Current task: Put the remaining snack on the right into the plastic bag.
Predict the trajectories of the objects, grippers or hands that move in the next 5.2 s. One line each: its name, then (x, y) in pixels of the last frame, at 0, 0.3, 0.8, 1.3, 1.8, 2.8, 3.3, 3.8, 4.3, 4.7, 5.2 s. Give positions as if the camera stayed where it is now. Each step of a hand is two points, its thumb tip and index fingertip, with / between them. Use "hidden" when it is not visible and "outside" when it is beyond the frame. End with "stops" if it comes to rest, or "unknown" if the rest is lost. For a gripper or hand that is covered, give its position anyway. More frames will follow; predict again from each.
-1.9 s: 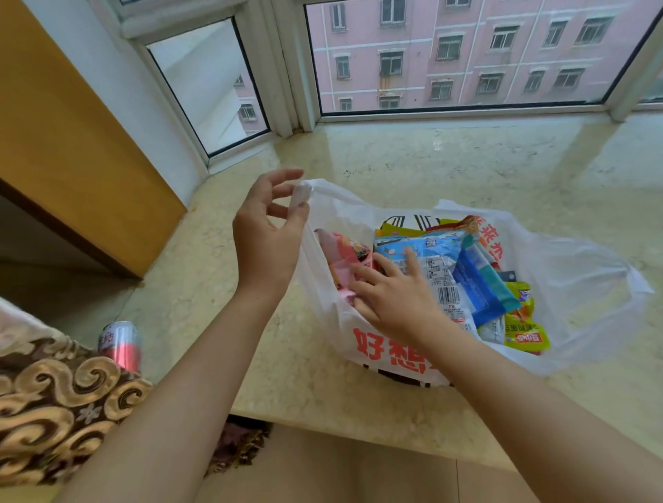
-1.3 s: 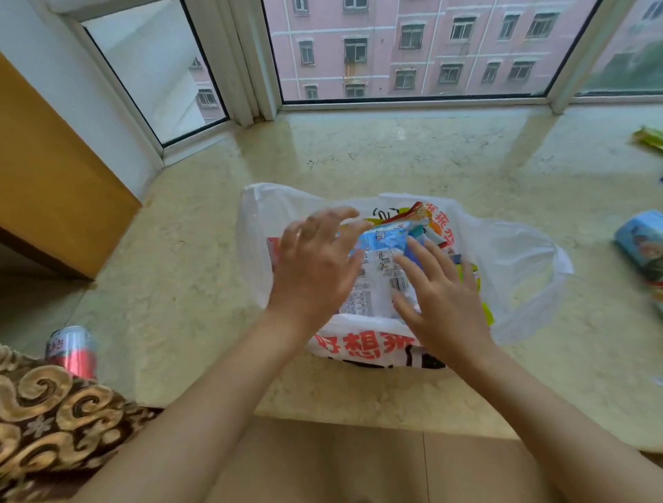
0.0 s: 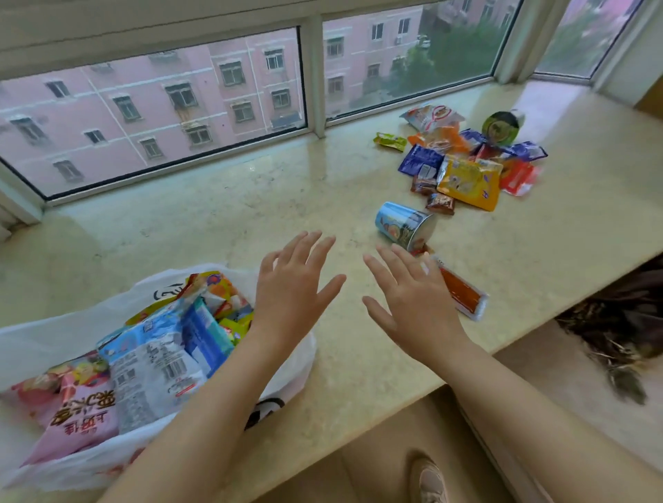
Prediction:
red and white snack packet: (426, 254) (426, 254) (426, 254) (427, 260) (425, 256) (298, 252) (154, 343) (121, 368) (125, 364) (134, 353) (126, 345)
clear packet of red spicy strips: (461, 290) (461, 290) (461, 290) (455, 280) (459, 278) (371, 276) (257, 327) (182, 352) (215, 343) (210, 333) (208, 347)
left hand: (341, 273)/(328, 241) (421, 270)/(404, 244) (436, 264)/(416, 259) (442, 263)/(406, 255) (427, 257)/(413, 250) (297, 243)/(274, 231) (149, 326)/(114, 322) (114, 357)/(83, 345) (116, 357)/(85, 333) (159, 353)/(135, 311) (155, 339)/(126, 303)
right hand: (367, 296)/(372, 258) (436, 287)/(438, 260) (454, 304)/(458, 276) (453, 295)/(451, 259) (456, 277)/(454, 266) (371, 257)/(371, 234) (256, 301)/(253, 272) (183, 334)/(165, 308) (214, 327)/(198, 299) (180, 362)/(187, 325) (183, 352)/(194, 317)

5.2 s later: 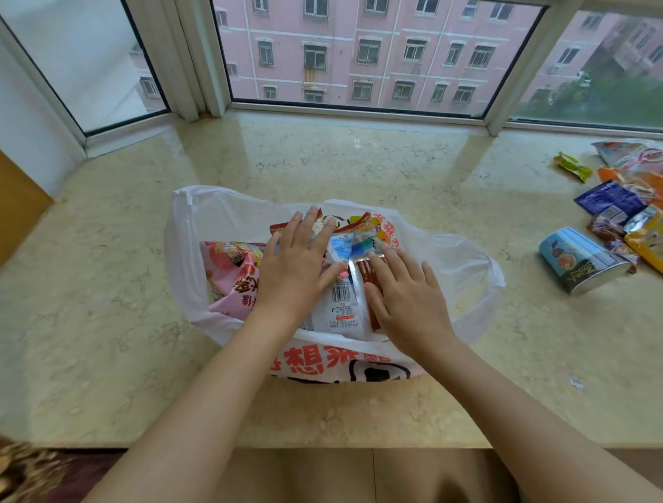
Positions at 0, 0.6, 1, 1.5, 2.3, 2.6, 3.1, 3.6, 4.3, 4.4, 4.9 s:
blue instant noodle cup: (580, 261) (580, 261) (580, 261) (580, 261) (580, 261) (582, 266) (592, 261) (638, 226) (637, 220) (637, 214) outside
yellow snack pouch: (648, 236) (648, 236) (648, 236) (648, 236) (648, 236) (648, 236) (648, 236) outside (654, 230) (656, 219) outside
left hand: (343, 258)/(330, 213) (481, 281)/(487, 231) outside outside outside (582, 240)/(618, 238) (620, 267)/(608, 233) outside/(640, 207) outside/(640, 195) outside/(641, 187) outside
right hand: (369, 282)/(372, 255) (541, 278)/(532, 248) outside outside outside outside outside outside outside outside outside

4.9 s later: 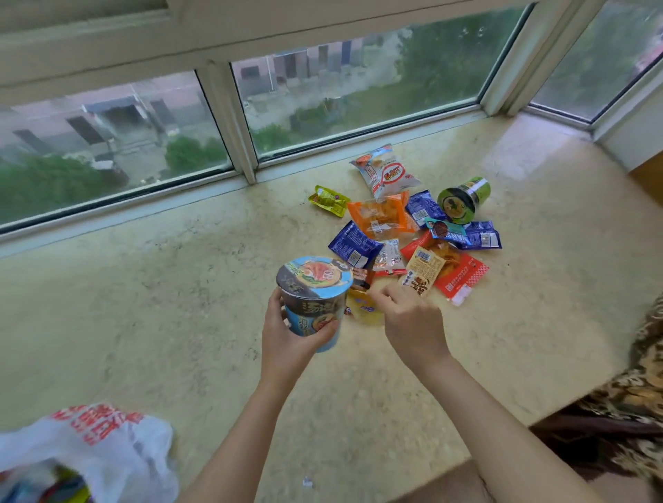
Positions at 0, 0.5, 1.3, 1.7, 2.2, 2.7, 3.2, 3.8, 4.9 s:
blue instant noodle cup: (314, 299) (272, 426) outside outside outside outside outside outside outside
yellow snack pouch: (363, 305) (355, 404) outside outside outside outside outside outside outside
left hand: (336, 327)/(299, 289) (315, 458)/(249, 380) outside outside outside outside outside outside outside
right hand: (394, 300)/(377, 298) (396, 410)/(370, 401) outside outside outside outside outside outside outside

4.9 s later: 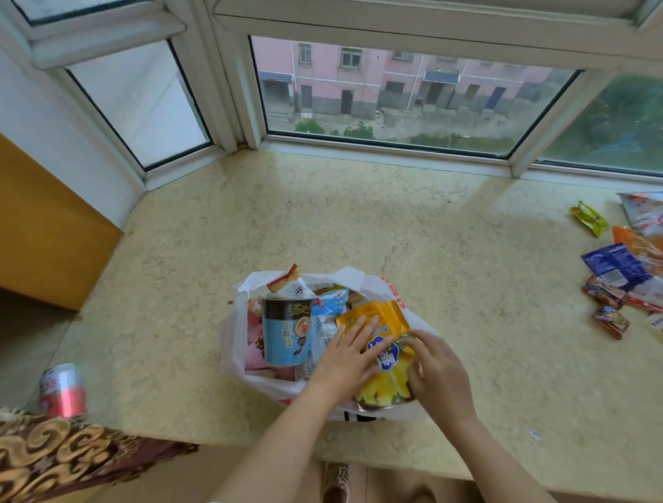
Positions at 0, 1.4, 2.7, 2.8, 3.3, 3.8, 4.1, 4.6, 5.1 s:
white plastic shopping bag: (326, 347) (338, 347) (349, 343) (351, 342) (359, 347) (366, 342) (375, 338) (362, 338) (351, 335)
red and white snack packet: (291, 285) (291, 285) (285, 283) (290, 285) (296, 288) (304, 292) stops
blue instant noodle cup: (287, 331) (287, 331) (287, 331) (287, 331) (288, 332) (304, 322) stops
yellow snack pouch: (381, 353) (400, 343) stops
left hand: (379, 366)/(385, 335) (320, 303)/(325, 287) (257, 244)/(256, 244) (257, 249)/(256, 247) (234, 297)/(248, 256) (178, 315)/(229, 271) (211, 292)/(248, 256) (249, 375)/(279, 350) (237, 345)/(262, 342)
right hand: (414, 366)/(402, 342) (418, 313)/(401, 285) (337, 307)/(301, 291) (332, 304)/(299, 287) (283, 299)/(270, 296) (254, 352)/(246, 320) (272, 340)/(281, 327) (310, 376)/(283, 335) (310, 371)/(283, 339)

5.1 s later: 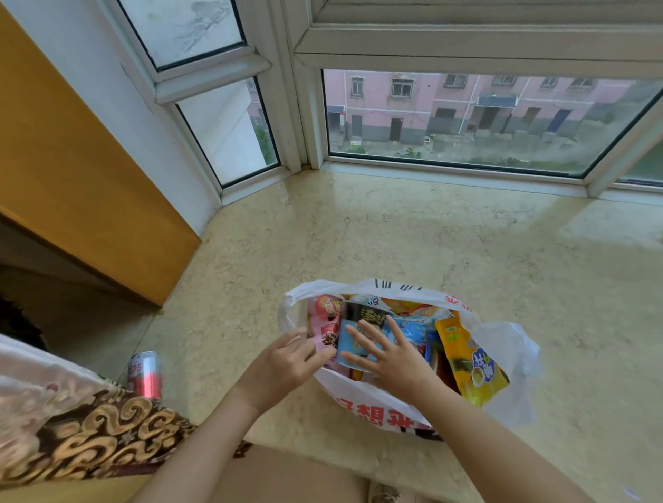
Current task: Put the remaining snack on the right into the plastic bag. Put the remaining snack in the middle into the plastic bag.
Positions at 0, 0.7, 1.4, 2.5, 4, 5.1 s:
white plastic shopping bag: (404, 355) (346, 337) stops
brown and pink wafer packet: outside outside outside outside (420, 330) (444, 358)
small brown cookie packet: outside outside outside outside (487, 338) (471, 353)
left hand: (305, 343)/(327, 343) (516, 333)/(532, 313) outside outside (417, 342)/(408, 310) (555, 308)/(537, 278)
right hand: (368, 381)/(343, 345) (588, 366)/(580, 328) outside outside (484, 358)/(477, 325) (583, 333)/(584, 303)

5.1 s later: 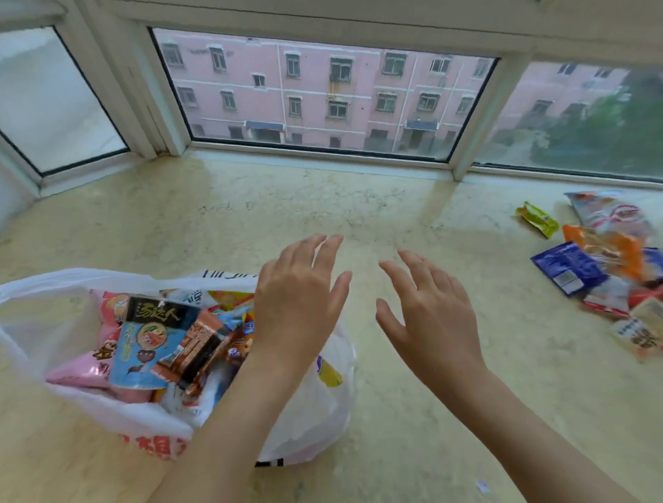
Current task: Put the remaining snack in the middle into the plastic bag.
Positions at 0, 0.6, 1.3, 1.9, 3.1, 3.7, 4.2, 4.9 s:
small white packet with red edge: (609, 296) (609, 296) (609, 296) (618, 299) (610, 322) (558, 295) (469, 253) (146, 325)
flat beige snack packet: (641, 329) (641, 329) (641, 329) (645, 330) (642, 335) (588, 322) (518, 280) (222, 330)
left hand: (345, 270)/(331, 237) (537, 296)/(522, 261) (634, 307)/(630, 270) (611, 315)/(630, 271) (622, 326)/(605, 304) (566, 301)/(544, 279) (476, 264)/(448, 240) (149, 331)/(119, 289)
right hand: (384, 299)/(390, 264) (575, 323)/(592, 296) (662, 330)/outside (635, 340)/outside (658, 331)/outside (614, 311)/(625, 295) (541, 255)/(551, 233) (209, 297)/(206, 269)

